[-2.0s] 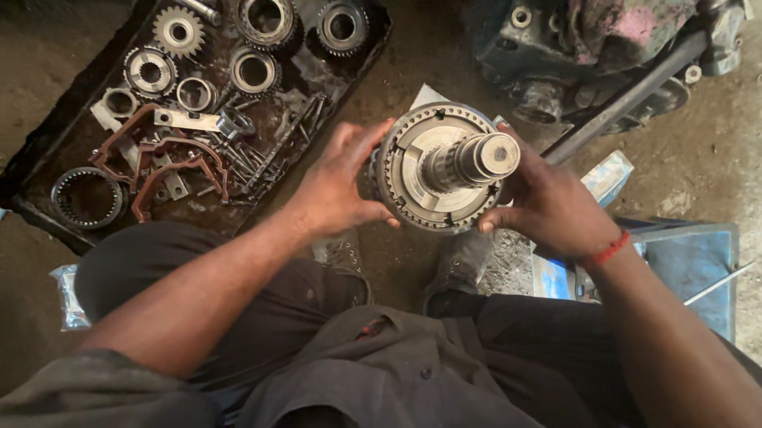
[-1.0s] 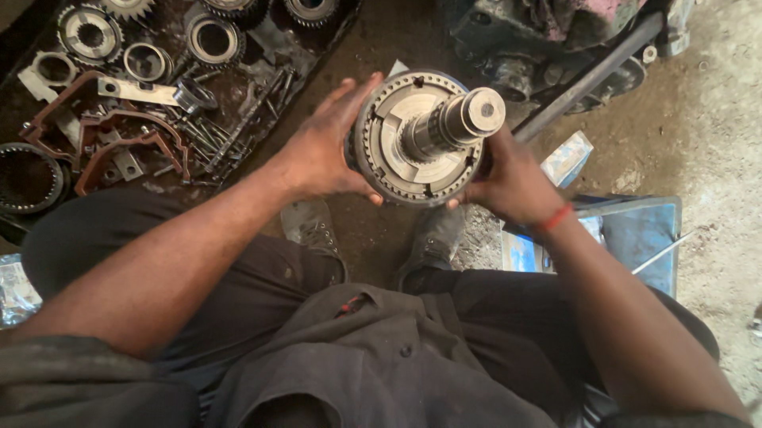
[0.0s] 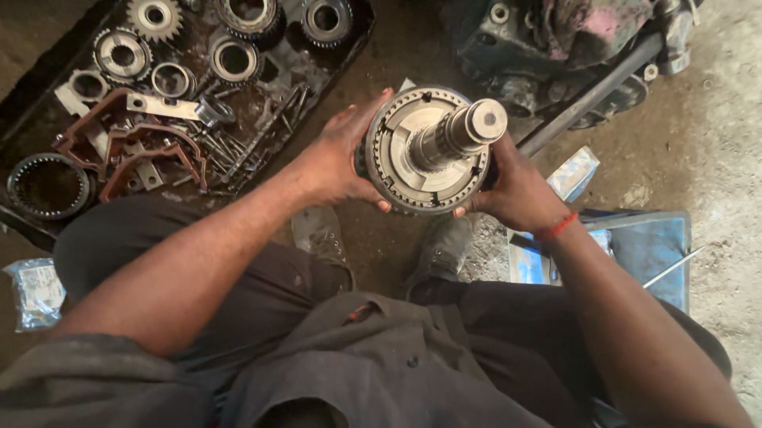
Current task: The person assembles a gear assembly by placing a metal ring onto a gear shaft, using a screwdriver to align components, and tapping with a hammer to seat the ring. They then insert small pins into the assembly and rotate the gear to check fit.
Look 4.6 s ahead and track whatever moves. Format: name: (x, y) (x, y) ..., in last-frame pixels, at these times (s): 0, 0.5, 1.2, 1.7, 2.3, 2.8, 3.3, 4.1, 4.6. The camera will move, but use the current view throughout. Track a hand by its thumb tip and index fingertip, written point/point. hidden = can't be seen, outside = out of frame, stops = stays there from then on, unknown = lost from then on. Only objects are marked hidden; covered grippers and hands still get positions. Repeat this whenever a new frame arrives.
toothed metal sleeve ring: (427, 150) (440, 138) (444, 141) (432, 135) (432, 131) (444, 130) (452, 127) (463, 127) (442, 144)
left hand: (386, 213)/(386, 88) (374, 132)/(381, 118) (393, 132)/(385, 123) (392, 134)/(384, 128) (392, 132)/(385, 128) (387, 126)/(388, 120) (384, 126)/(388, 118) (384, 111)/(400, 104) (417, 75)/(418, 76)
right hand: (455, 214)/(472, 116) (502, 153)/(493, 137) (499, 153)/(493, 144) (507, 170)/(497, 145) (506, 155)/(500, 134) (506, 140)/(496, 142) (516, 136)/(506, 138) (541, 148)/(527, 138) (492, 192)/(517, 136)

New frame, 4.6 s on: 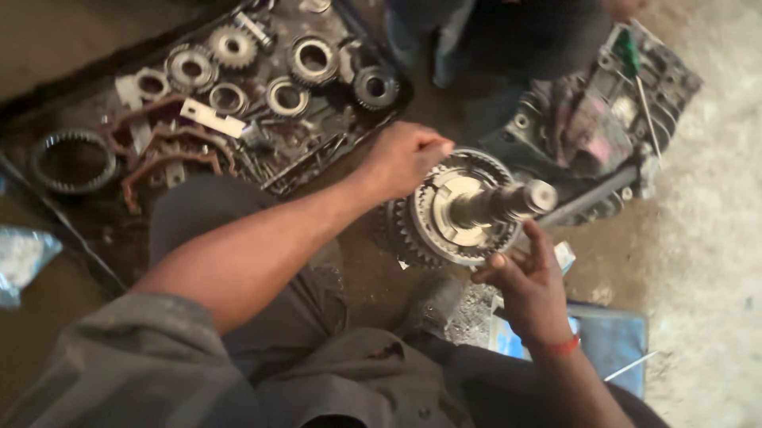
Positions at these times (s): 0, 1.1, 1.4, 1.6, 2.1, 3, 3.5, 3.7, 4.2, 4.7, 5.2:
toothed metal sleeve ring: (467, 206) (467, 207) (466, 207) (467, 205) (467, 204) (447, 190) (453, 179) (458, 237) stops
left hand: (449, 146)/(447, 148) (457, 145)/(454, 148) (454, 144)/(451, 153) (453, 143)/(444, 152) (447, 144)/(444, 151) (401, 225)/(425, 139) (400, 211)/(425, 131) (469, 136)/(512, 77) (581, 323)/(613, 304) (488, 183)/(493, 180) (468, 182)/(481, 149)
right hand: (494, 258)/(517, 215) (474, 261)/(501, 230) (473, 263)/(500, 230) (476, 262)/(503, 227) (480, 261)/(503, 225) (458, 250)/(494, 191) (461, 241)/(505, 184) (492, 253)/(523, 205) (609, 361)/(615, 337) (490, 281)/(494, 284) (466, 256)/(467, 250)

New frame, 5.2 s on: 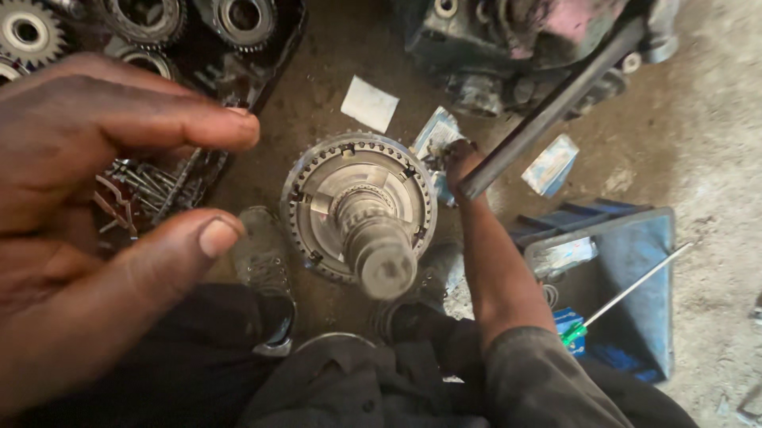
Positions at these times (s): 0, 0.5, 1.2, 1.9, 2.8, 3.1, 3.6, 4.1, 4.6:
small metal key with spring pin: hidden hidden hidden hidden hidden hidden (466, 329) (433, 355) (434, 355)
left hand: (232, 218)/(231, 126) (255, 186)/(255, 92) (270, 201)/(278, 105) (281, 212)/(295, 109) (267, 213)/(284, 110) (248, 263)/(251, 141) (431, 422)/(429, 376) (422, 367)/(421, 348) (422, 376)/(429, 355)
right hand: (449, 155)/(449, 147) (449, 150)/(449, 150) (457, 148)/(457, 144) (468, 150)/(473, 149) (454, 151)/(458, 150) (464, 163)/(468, 167) (476, 344)/(477, 325) (453, 361)/(445, 346) (452, 351)/(446, 338)

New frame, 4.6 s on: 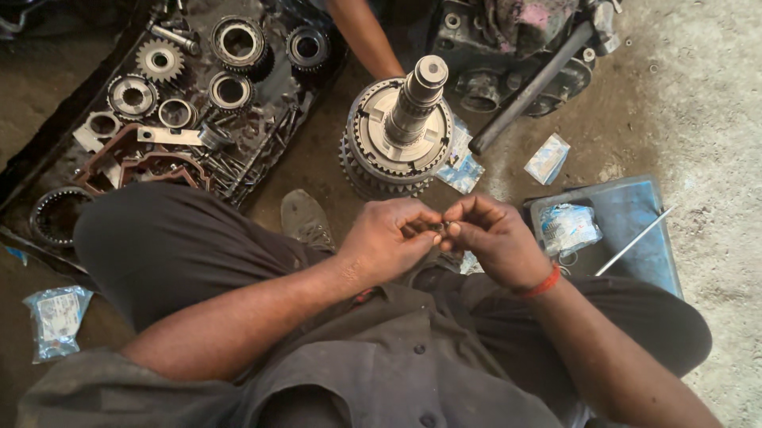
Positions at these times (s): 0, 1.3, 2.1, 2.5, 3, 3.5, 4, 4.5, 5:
small metal key with spring pin: (442, 227) (435, 217) (434, 215) (434, 208) (438, 211) (432, 219) (429, 216) (427, 226) (423, 212)
left hand: (433, 234)/(437, 222) (431, 229)/(437, 213) (426, 223)/(438, 217) (425, 220)/(436, 212) (429, 222)/(437, 211) (432, 230)/(427, 214) (419, 225)/(414, 212) (422, 212)/(427, 213) (419, 202)/(426, 208)
right hand: (454, 227)/(450, 222) (449, 223)/(452, 214) (456, 225)/(460, 203) (467, 210)/(468, 200) (460, 213)/(461, 207) (446, 210)/(447, 196) (434, 229)/(432, 194) (428, 237)/(420, 203) (426, 223)/(425, 214)

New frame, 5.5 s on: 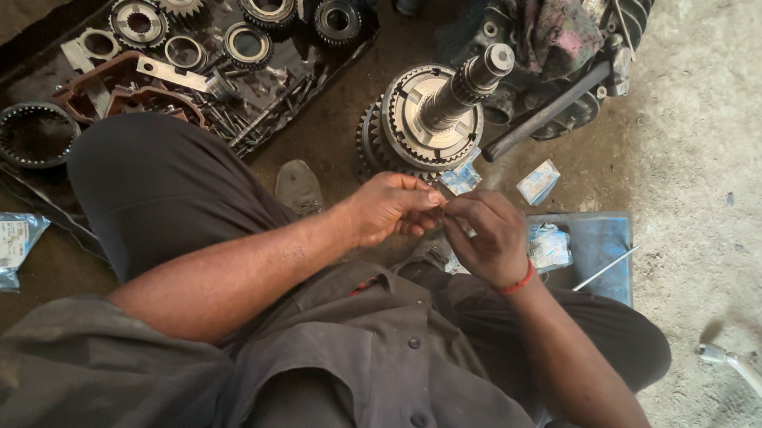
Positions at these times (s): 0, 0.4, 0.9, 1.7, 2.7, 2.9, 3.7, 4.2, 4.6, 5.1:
toothed metal sleeve ring: (432, 117) (432, 117) (432, 117) (432, 117) (429, 121) (437, 110) outside (573, 6) stops
small metal key with spring pin: (442, 204) (444, 199) (442, 176) (447, 171) hidden hidden hidden (422, 101) (435, 135) (448, 167)
left hand: (435, 195)/(440, 201) (428, 184)/(432, 188) (411, 172)/(407, 175) (408, 145)/(409, 141) (360, 96)/(377, 97) (375, 100)/(399, 99) (413, 49)/(433, 45) (410, 76)/(442, 94) (441, 155)/(457, 155) (432, 159)/(451, 154)
right hand: (447, 216)/(452, 207) (450, 215)/(456, 207) (447, 183)/(452, 175) (451, 179)/(460, 175) (487, 129)/(483, 125) (480, 122)/(481, 119) (640, 11)/(648, 20) (622, 9)/(627, 21) (438, 194)/(444, 176) (453, 186)/(458, 176)

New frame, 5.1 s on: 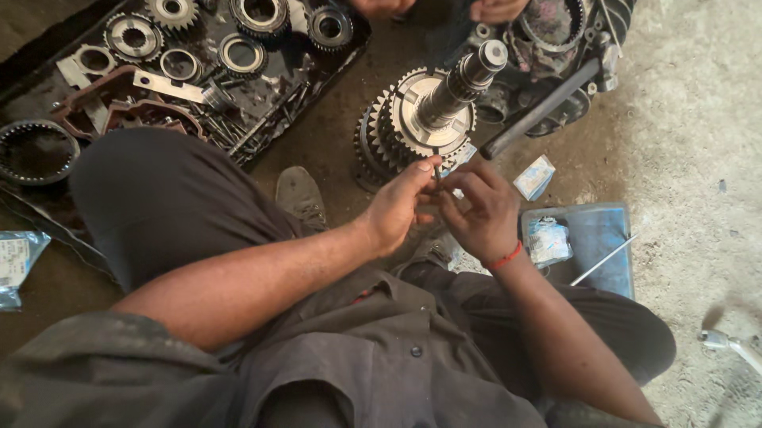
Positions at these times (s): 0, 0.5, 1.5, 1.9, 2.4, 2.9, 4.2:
small metal key with spring pin: (437, 176) (435, 180) (435, 167) (430, 169) (432, 165) (432, 165) (435, 157)
left hand: (422, 168)/(440, 162) (430, 180)/(426, 176) (427, 183)/(437, 166) (419, 179)/(427, 170) (421, 178)/(428, 170) (422, 179)/(430, 168) (430, 168)/(422, 150)
right hand: (443, 195)/(447, 186) (438, 202)/(442, 185) (443, 174)/(446, 162) (439, 172)/(442, 161) (438, 170)/(443, 163) (439, 169)/(444, 163) (442, 165)/(449, 162)

